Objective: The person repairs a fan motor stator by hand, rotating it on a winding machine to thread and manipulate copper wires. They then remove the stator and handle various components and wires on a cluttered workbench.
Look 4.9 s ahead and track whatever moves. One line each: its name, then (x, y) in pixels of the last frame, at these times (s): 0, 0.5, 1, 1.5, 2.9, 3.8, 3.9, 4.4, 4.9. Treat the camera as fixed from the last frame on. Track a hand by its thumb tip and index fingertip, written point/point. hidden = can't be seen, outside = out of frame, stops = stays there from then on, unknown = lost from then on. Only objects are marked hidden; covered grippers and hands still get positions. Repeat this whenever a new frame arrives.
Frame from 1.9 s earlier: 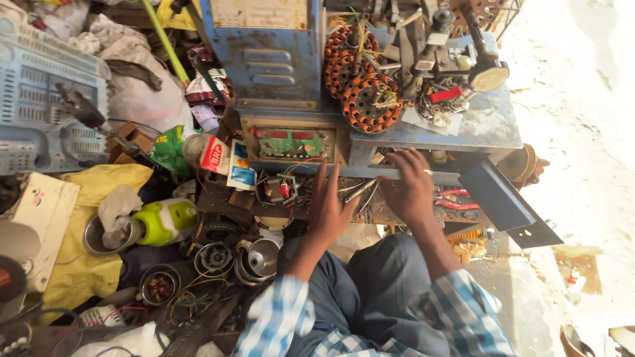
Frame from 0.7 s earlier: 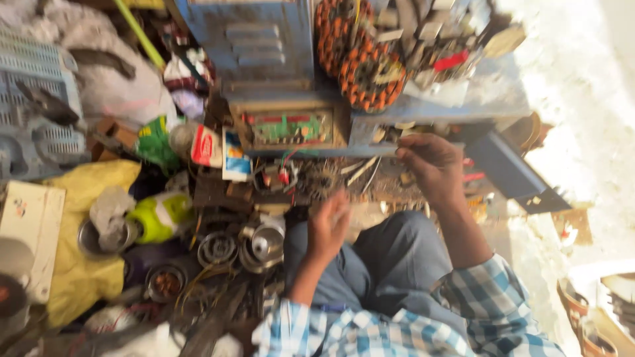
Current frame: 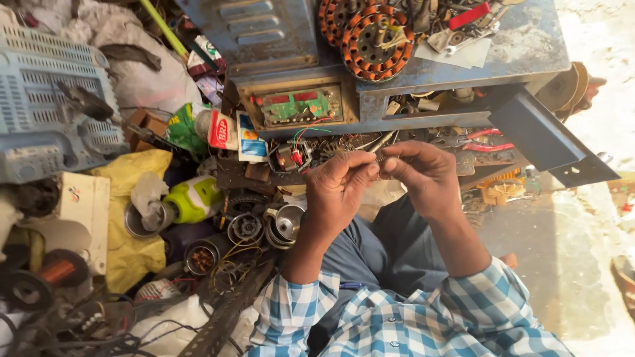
small metal spring: (380, 159) hidden hidden hidden hidden (373, 52) (373, 56) (360, 57) (347, 58)
left hand: (374, 165)/(370, 155) (353, 65)/(354, 55) (344, 66)/(354, 50) (352, 61)/(354, 52) (351, 16)/outside (366, 57)/(367, 43) (366, 60)/(367, 47) (365, 64)/(366, 52) (339, 62)/(335, 46)
right hand: (390, 164)/(387, 152) (352, 181)/(355, 174) (342, 189)/(346, 186) (345, 184)/(348, 180) stops

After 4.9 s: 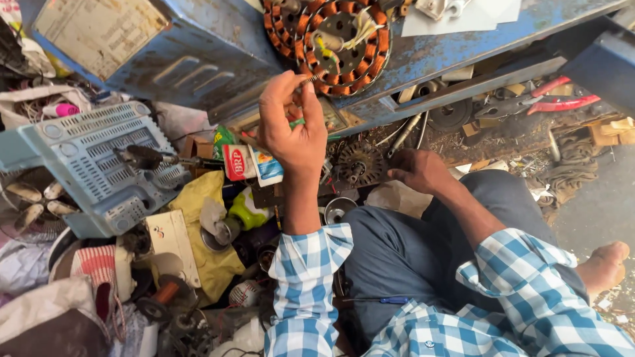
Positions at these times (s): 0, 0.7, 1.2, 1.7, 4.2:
left hand: (310, 83)/(294, 72) (305, 72)/(292, 61) (310, 44)/(294, 29) (308, 26)/outside (446, 214)/(436, 190)
right hand: (390, 174)/(395, 161) (394, 174)/(399, 161) (396, 173)/(401, 160) (399, 172)/(403, 160) (498, 112)/(497, 114)

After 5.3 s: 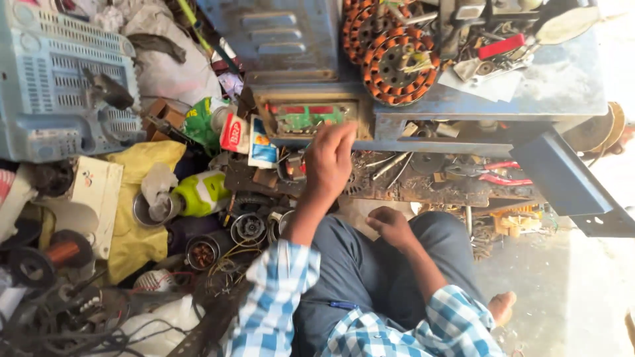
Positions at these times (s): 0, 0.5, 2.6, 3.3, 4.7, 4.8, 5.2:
left hand: (351, 135)/(353, 126) (391, 77)/(385, 78) outside (290, 248)/(280, 227) (362, 251)/(357, 238) (357, 257)/(353, 248) outside
right hand: (369, 220)/(372, 218) (366, 217)/(369, 213) (372, 214)/(369, 205) (381, 216)/(378, 213) (362, 237)/(355, 227) (362, 242)/(353, 231) (385, 225)/(385, 218)

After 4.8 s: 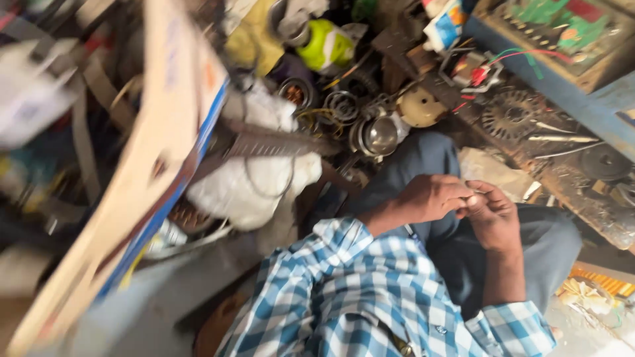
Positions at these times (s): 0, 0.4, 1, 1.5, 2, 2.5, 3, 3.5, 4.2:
white charger with cable: (30, 107) (30, 107) (30, 107) (30, 107) outside outside hidden hidden hidden
left hand: (464, 204)/(470, 194) (393, 262)/(379, 248) (74, 117)/(44, 103) outside outside outside (512, 275)/(518, 266) outside outside
right hand: (471, 198)/(469, 184) (486, 207)/(490, 202) (492, 213)/(495, 209) (488, 208)/(492, 205) (487, 210)/(493, 205) (488, 217)/(493, 211) (457, 212)/(462, 204) (534, 195)/(511, 176) (555, 195)/(554, 186)

